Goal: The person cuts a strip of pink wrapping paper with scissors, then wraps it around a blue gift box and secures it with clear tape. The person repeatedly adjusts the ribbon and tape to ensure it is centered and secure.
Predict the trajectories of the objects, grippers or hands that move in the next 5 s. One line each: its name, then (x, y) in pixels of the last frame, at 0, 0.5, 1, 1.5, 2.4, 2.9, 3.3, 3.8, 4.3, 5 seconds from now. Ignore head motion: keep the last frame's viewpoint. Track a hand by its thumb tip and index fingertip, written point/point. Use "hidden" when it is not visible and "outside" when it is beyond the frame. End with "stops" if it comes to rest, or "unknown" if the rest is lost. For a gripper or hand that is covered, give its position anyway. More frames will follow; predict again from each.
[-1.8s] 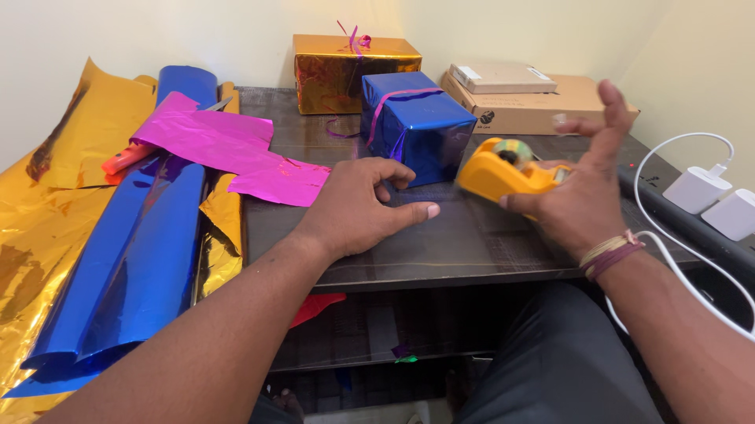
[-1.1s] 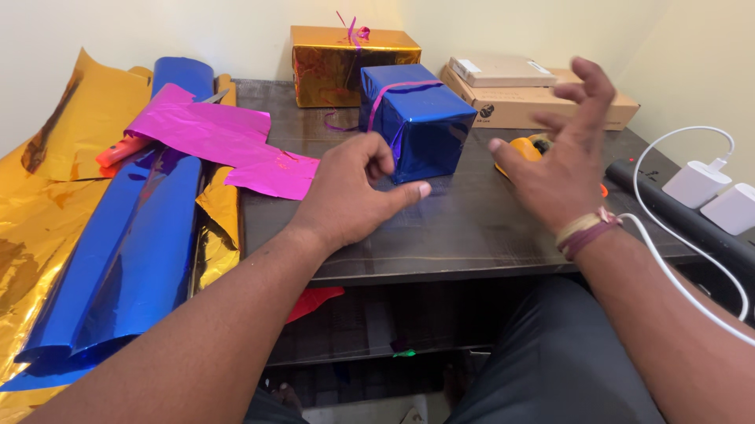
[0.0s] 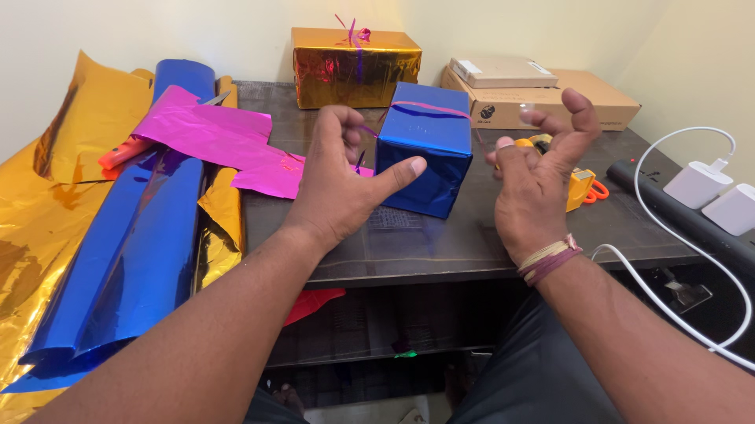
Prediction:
thin pink ribbon strip: (429, 107) (429, 106) (429, 109) (430, 107) (429, 111) (431, 111) (432, 115) (448, 119) (454, 120) (457, 120)
small piece of clear tape: (526, 113) (522, 88) (502, 91) (508, 108) (487, 111) (491, 111) (489, 110) (486, 114) (500, 126) (492, 124)
left hand: (419, 170)/(361, 123) (431, 178)/(343, 92) (433, 178)/(351, 92) (433, 180)/(352, 93) (430, 177)/(374, 107) (440, 186)/(372, 109) (424, 175)/(379, 115) (426, 158)/(407, 136) (418, 154)/(392, 124) (418, 154)/(390, 126)
right hand: (505, 143)/(573, 92) (486, 155)/(536, 92) (478, 153)/(530, 89) (487, 157)/(546, 98) (486, 163)/(537, 88) (490, 166)/(545, 90) (489, 165)/(548, 89) (477, 165)/(538, 92) (475, 169)/(556, 101) (473, 168)/(552, 99)

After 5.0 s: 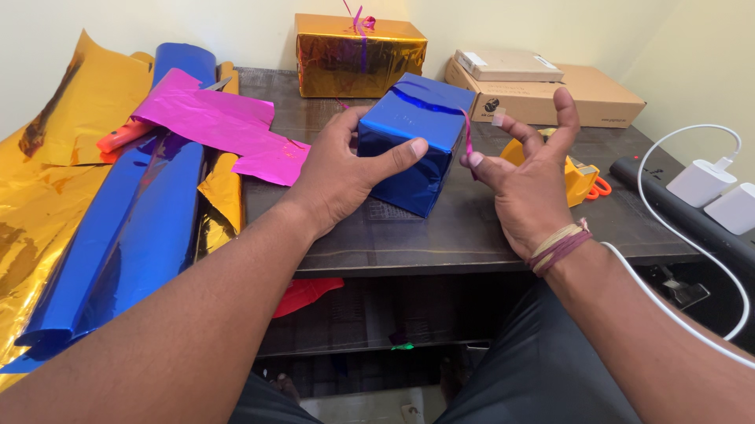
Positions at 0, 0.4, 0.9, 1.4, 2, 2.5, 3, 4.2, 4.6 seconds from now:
thin pink ribbon strip: (462, 113) (444, 109) (442, 109) (435, 113) (436, 112) (441, 113) (427, 109) (423, 114) (437, 111)
small piece of clear tape: (498, 118) (489, 130) (486, 128) (480, 132) (477, 136) (504, 110) (434, 100) (431, 106) (429, 106)
left hand: (424, 146)/(395, 117) (415, 128)/(394, 126) (409, 67)/(401, 101) (392, 99)/(389, 96) (407, 100)/(425, 108) (405, 105)/(418, 113) (412, 88)/(424, 113) (426, 110)/(419, 110) (425, 111)/(415, 108)
right hand: (477, 162)/(559, 94) (469, 174)/(542, 97) (463, 174)/(540, 94) (457, 173)/(535, 99) (460, 172)/(527, 104) (520, 120)/(559, 86) (474, 112)/(436, 108) (463, 134)/(475, 66) (462, 126)/(452, 92)

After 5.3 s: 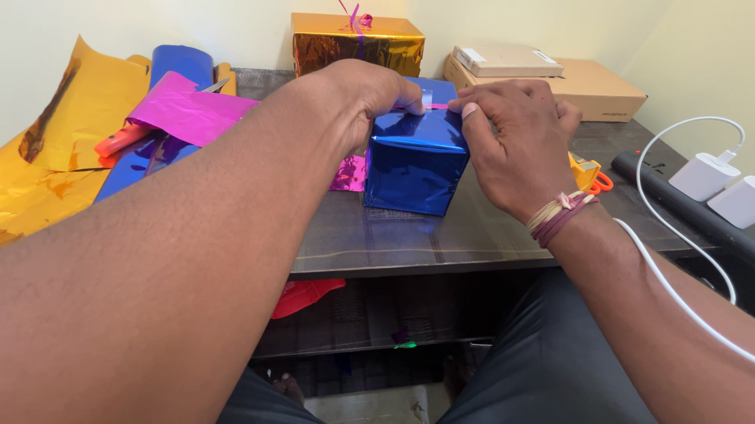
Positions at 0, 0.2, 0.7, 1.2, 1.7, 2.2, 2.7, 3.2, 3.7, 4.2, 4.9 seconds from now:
blue foil-wrapped gift box: (415, 147) (414, 148) (416, 146) (421, 146) (423, 145) (424, 142) (424, 143) (423, 144) (427, 137) (414, 135) (404, 127)
thin pink ribbon strip: (436, 106) (436, 106) (434, 105) (435, 103) (431, 100) (429, 102) (429, 102) (428, 103) (431, 95) (423, 95) (424, 108)
left hand: (420, 104)/(408, 105) (421, 104)/(415, 104) (420, 112)/(385, 87) (421, 103)/(383, 101) (413, 102)/(379, 104) (408, 99)/(377, 109) (407, 103)/(375, 112) (407, 102)/(377, 117) (391, 89)/(390, 121) (450, 169)/(365, 114) (363, 101)/(321, 99)
right hand: (469, 112)/(452, 115) (467, 116)/(453, 115) (470, 120)/(450, 113) (472, 117)/(452, 110) (475, 125)/(442, 92) (471, 123)/(430, 102) (469, 121)/(434, 72) (475, 124)/(463, 96) (464, 151)/(458, 127) (467, 177)/(454, 124) (436, 183)/(434, 129)

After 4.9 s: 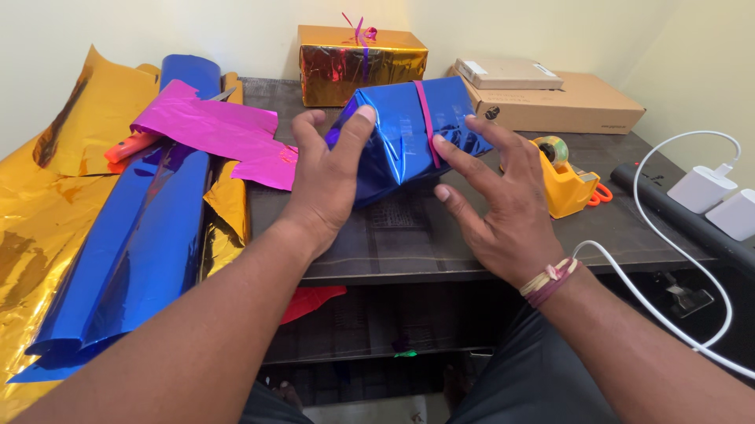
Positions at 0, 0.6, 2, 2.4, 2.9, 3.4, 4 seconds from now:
blue foil-wrapped gift box: (407, 139) (407, 142) (412, 138) (419, 129) (415, 134) (416, 135) (410, 125)
thin pink ribbon strip: (426, 121) (432, 117) (435, 109) (440, 107) (433, 107) (422, 96) (422, 96)
left hand: (367, 114)/(326, 111) (359, 108)/(334, 113) (368, 115)/(333, 102) (439, 178)/(429, 122) (413, 160)/(408, 108) (399, 171)/(395, 113) (407, 177)/(397, 163)
right hand: (437, 193)/(436, 141) (433, 180)/(439, 141) (457, 150)/(459, 144) (461, 154)/(462, 142) (453, 160)/(456, 152) (456, 160)/(466, 133) (457, 177)/(467, 150)

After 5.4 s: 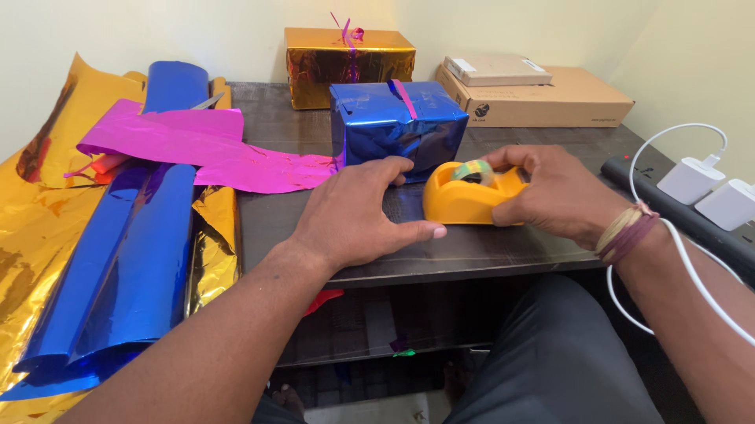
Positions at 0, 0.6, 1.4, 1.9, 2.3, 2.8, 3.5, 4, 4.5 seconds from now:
yellow tape dispenser: (474, 196) (447, 202) (446, 203) (446, 203) (448, 203) (449, 204) (446, 202) (444, 203) (455, 199)
small piece of clear tape: hidden hidden hidden hidden (491, 174) (500, 178) (505, 181) (480, 135) (474, 145)
left hand: (439, 235)/(404, 164) (433, 223)/(411, 175) (434, 226)/(411, 174) (433, 226)/(410, 175) (434, 226)/(410, 174) (434, 226)/(412, 175) (432, 224)/(409, 173) stops
right hand: (494, 218)/(482, 175) (470, 187)/(458, 174) (477, 176)/(473, 179) (479, 172)/(468, 156) (506, 159)/(503, 129) (509, 167)/(513, 142) (511, 172)/(510, 156) (483, 196)/(510, 111) (468, 229)/(510, 101)

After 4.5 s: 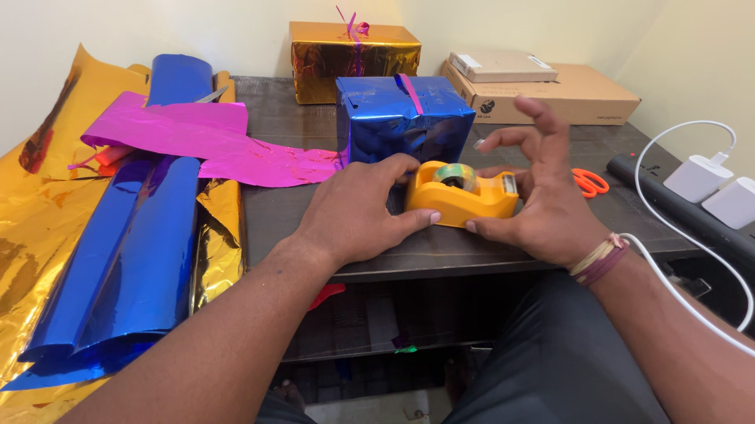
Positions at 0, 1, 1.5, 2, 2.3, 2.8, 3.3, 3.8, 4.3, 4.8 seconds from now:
yellow tape dispenser: (462, 198) (532, 174) (548, 177) stops
blue foil-wrapped gift box: (405, 122) (405, 122) (405, 122) (405, 122) (405, 122) (405, 122) (419, 131) (411, 135) stops
thin pink ribbon strip: (412, 94) (412, 94) (412, 94) (412, 94) (412, 94) (412, 94) (412, 94) (415, 108) (417, 116) (413, 112)
small piece of clear tape: (480, 145) (565, 144) (427, 161) (409, 173) (410, 178) (465, 145) (484, 112) stops
left hand: (436, 218)/(415, 167) (423, 213)/(409, 188) (402, 176)/(400, 168) (401, 174)/(397, 169) (405, 177)/(401, 172) (406, 176)/(383, 150) (424, 150)/(402, 111) (413, 147)/(411, 111) (403, 142)/(418, 121) (415, 134)/(417, 118)
right hand: (472, 229)/(517, 101) (525, 171)/(606, 110) (460, 196)/(465, 151) (435, 196)/(438, 149) (419, 185)/(415, 173) (466, 154)/(470, 144) (448, 174)/(489, 114) (443, 182)/(486, 111) (443, 177)/(479, 118) (444, 176)/(480, 120)

